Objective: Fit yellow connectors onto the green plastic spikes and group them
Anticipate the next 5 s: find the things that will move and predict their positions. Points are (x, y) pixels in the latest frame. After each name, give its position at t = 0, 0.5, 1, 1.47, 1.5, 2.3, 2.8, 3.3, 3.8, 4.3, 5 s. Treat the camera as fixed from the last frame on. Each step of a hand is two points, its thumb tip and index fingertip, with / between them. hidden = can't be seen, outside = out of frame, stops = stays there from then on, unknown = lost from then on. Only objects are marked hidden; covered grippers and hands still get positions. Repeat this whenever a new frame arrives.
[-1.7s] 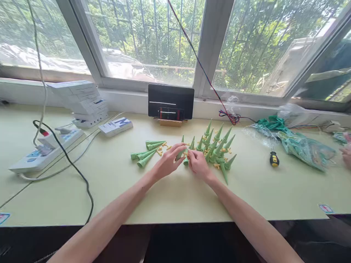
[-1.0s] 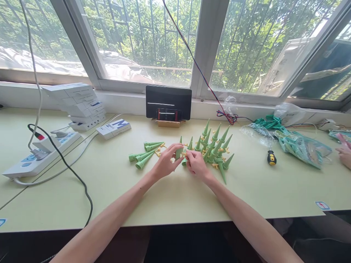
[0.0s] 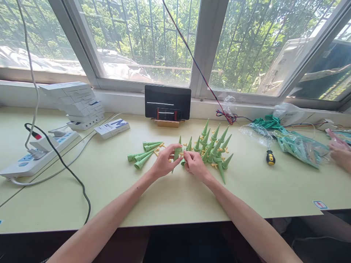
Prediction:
yellow connector: (182, 153) (182, 154) (182, 155) (182, 154) (182, 155) (180, 156) (180, 155) (175, 151) (177, 154) hidden hidden
left hand: (182, 157)/(183, 149) (180, 158)/(184, 150) (180, 157)/(185, 151) (181, 157)/(183, 148) (181, 158)/(183, 147) (181, 152)/(185, 149) (179, 151)/(183, 148) (173, 148)/(173, 147) (174, 152)/(176, 151) (177, 154)/(178, 151) (170, 147)/(172, 147)
right hand: (182, 150)/(190, 161) (182, 151)/(190, 161) (182, 150)/(189, 161) (182, 149)/(190, 161) (182, 149)/(190, 161) (181, 152)/(183, 164) (183, 150)/(182, 165) (171, 168)/(174, 182) (168, 173)/(171, 187) (169, 168)/(172, 179) (172, 166)/(175, 178)

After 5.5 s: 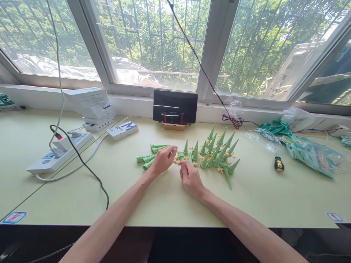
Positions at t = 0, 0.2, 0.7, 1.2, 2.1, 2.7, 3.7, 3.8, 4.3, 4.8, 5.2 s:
green plastic spike: (148, 165) (148, 165) (148, 165) (148, 165) (149, 176) (167, 176) (176, 163) (177, 162) (177, 161) (171, 155) (164, 153)
left hand: (177, 150)/(179, 150) (171, 147)/(173, 146) (161, 142)/(163, 142) (160, 142)/(162, 143) (161, 142)/(162, 142) (166, 146)/(167, 147) (170, 146)/(170, 156) (170, 146)/(171, 155) (175, 147)/(177, 155) (172, 144)/(171, 149) (165, 141)/(167, 144)
right hand: (183, 166)/(178, 167) (181, 170)/(177, 167) (179, 173)/(174, 167) (170, 176)/(162, 175) (150, 182)/(152, 180) (168, 181)/(162, 180) (173, 167)/(171, 166) (175, 166)/(173, 163) (175, 168)/(173, 165) (175, 167)/(173, 156) (178, 168)/(172, 159)

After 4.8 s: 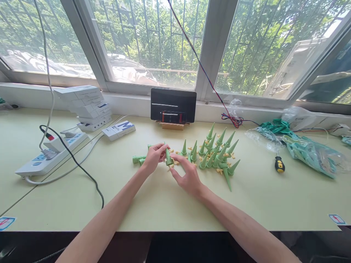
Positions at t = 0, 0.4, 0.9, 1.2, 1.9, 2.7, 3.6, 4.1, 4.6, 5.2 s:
green plastic spike: (168, 157) (161, 154) (161, 154) (162, 155) (165, 156) (168, 158) (170, 161) stops
yellow connector: (171, 167) (171, 167) (172, 170) (171, 172) (172, 169) (175, 161) stops
left hand: (170, 144)/(169, 150) (163, 141)/(164, 144) (163, 141)/(166, 145) (165, 142)/(167, 145) (169, 143)/(171, 146) (173, 148)/(176, 152) stops
right hand: (172, 169)/(171, 157) (176, 169)/(170, 161) (174, 172)/(167, 167) (173, 173)/(168, 168) (174, 169)/(171, 172) (174, 166)/(172, 167) (178, 162)/(173, 162) (177, 163)/(173, 163) (178, 162)/(175, 159) (177, 163)/(175, 162)

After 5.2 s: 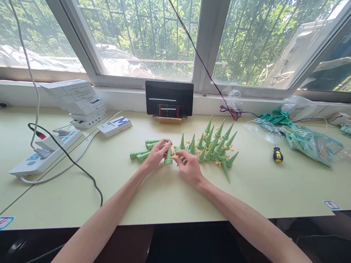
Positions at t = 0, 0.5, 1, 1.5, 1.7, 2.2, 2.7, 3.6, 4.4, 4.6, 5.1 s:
green plastic spike: (168, 156) (168, 155) (170, 155) (172, 153) (173, 152) (172, 150) (173, 149) (176, 147) stops
left hand: (172, 143)/(172, 146) (173, 143)/(173, 144) (174, 144)/(175, 140) (176, 150)/(176, 150) (177, 151)/(177, 149) (176, 148)/(176, 148) (176, 148)/(177, 144) (177, 155)/(181, 144) stops
right hand: (175, 157)/(173, 157) (174, 157)/(173, 156) (175, 157)/(174, 154) (177, 156)/(175, 153) (178, 155)/(176, 153) (177, 154)/(178, 151) (177, 153)/(177, 153) (178, 152)/(181, 153) (176, 153)/(177, 154) (175, 153)/(175, 158) (176, 153)/(176, 159)

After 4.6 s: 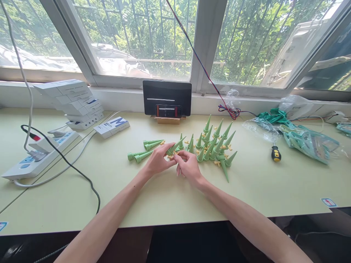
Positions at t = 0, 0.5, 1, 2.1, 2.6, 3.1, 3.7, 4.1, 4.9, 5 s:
right hand: (173, 154)/(173, 158) (174, 154)/(174, 159) (175, 152)/(175, 159) (178, 151)/(176, 160) (178, 153)/(178, 162) (178, 152)/(178, 161) (178, 152)/(180, 163) (178, 152)/(179, 163) (179, 150)/(179, 159) (179, 150)/(179, 158)

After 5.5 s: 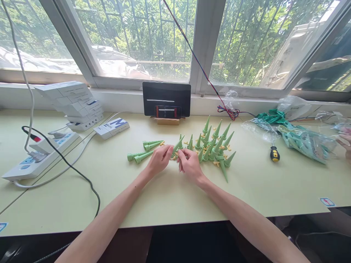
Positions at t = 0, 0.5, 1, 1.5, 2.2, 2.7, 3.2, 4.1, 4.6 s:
left hand: (172, 148)/(172, 156) (172, 146)/(169, 155) (170, 146)/(166, 155) (172, 149)/(164, 158) (172, 149)/(164, 159) (172, 150)/(165, 160) stops
right hand: (178, 150)/(179, 159) (176, 151)/(177, 155) (174, 153)/(175, 161) (173, 156)/(177, 167) (176, 157)/(179, 167) (173, 157)/(178, 168) stops

